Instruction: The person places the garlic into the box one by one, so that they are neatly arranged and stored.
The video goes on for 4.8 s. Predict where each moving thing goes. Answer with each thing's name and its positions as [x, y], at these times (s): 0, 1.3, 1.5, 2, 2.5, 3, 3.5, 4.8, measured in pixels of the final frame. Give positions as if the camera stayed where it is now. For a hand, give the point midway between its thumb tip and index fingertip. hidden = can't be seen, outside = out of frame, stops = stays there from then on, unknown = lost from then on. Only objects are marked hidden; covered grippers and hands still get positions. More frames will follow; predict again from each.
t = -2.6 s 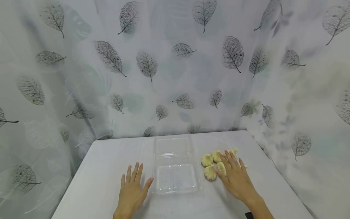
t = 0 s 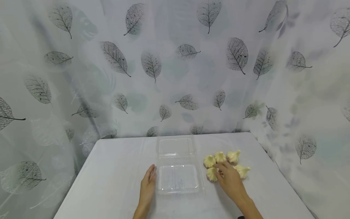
white garlic bulb: [212, 174] [212, 171] [211, 168] [208, 163] [203, 161] [198, 162] [192, 164] [190, 167]
right hand: [216, 170] [216, 167] [216, 164] [213, 160] [208, 159] [203, 159] [196, 161] [193, 163]

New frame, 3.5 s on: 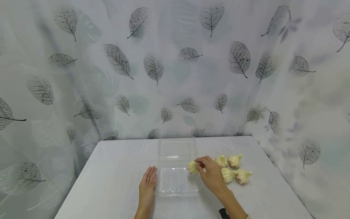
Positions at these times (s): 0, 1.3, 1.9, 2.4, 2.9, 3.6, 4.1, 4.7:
right hand: [197, 164] [194, 166] [194, 166] [201, 165] [215, 165] [230, 169] [235, 171] [237, 174]

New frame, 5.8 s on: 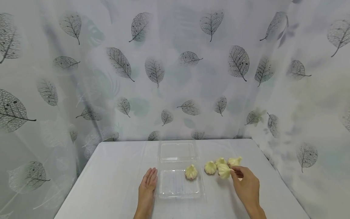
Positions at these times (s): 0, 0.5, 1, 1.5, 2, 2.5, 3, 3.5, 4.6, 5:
white garlic bulb: [224, 171] [219, 167] [211, 164] [202, 163] [191, 164] [184, 167] [179, 167] [177, 169] [178, 172] [178, 172]
right hand: [233, 169] [228, 166] [220, 164] [210, 162] [198, 161] [189, 164] [184, 164] stops

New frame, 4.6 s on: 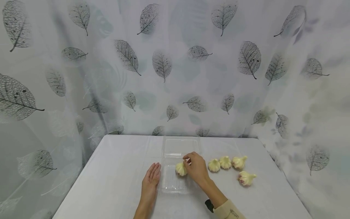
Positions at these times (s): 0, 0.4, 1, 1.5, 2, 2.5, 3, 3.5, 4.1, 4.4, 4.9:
right hand: [186, 160] [188, 159] [199, 158] [212, 161] [226, 164] [239, 167] [250, 169] [254, 173] [254, 174] [253, 172] [246, 168]

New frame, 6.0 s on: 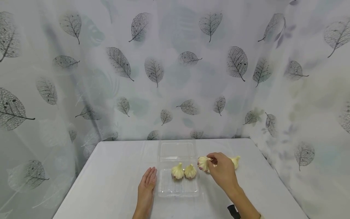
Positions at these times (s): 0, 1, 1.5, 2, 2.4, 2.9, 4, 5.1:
purple-tinged garlic bulb: [204, 164] [186, 164] [178, 166] [173, 167] [170, 168] [167, 169] [166, 173] [166, 174]
right hand: [210, 160] [190, 161] [182, 163] [177, 164] [173, 164] [170, 166] [171, 167] [192, 159]

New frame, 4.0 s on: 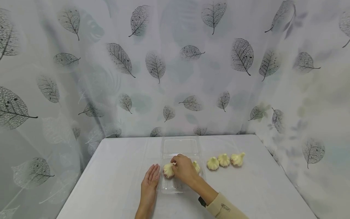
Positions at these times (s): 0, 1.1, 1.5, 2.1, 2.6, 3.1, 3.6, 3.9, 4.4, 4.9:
right hand: [174, 165] [194, 157] [209, 156] [222, 157] [221, 161] [217, 161] [215, 161] [217, 164] [219, 162] [221, 159]

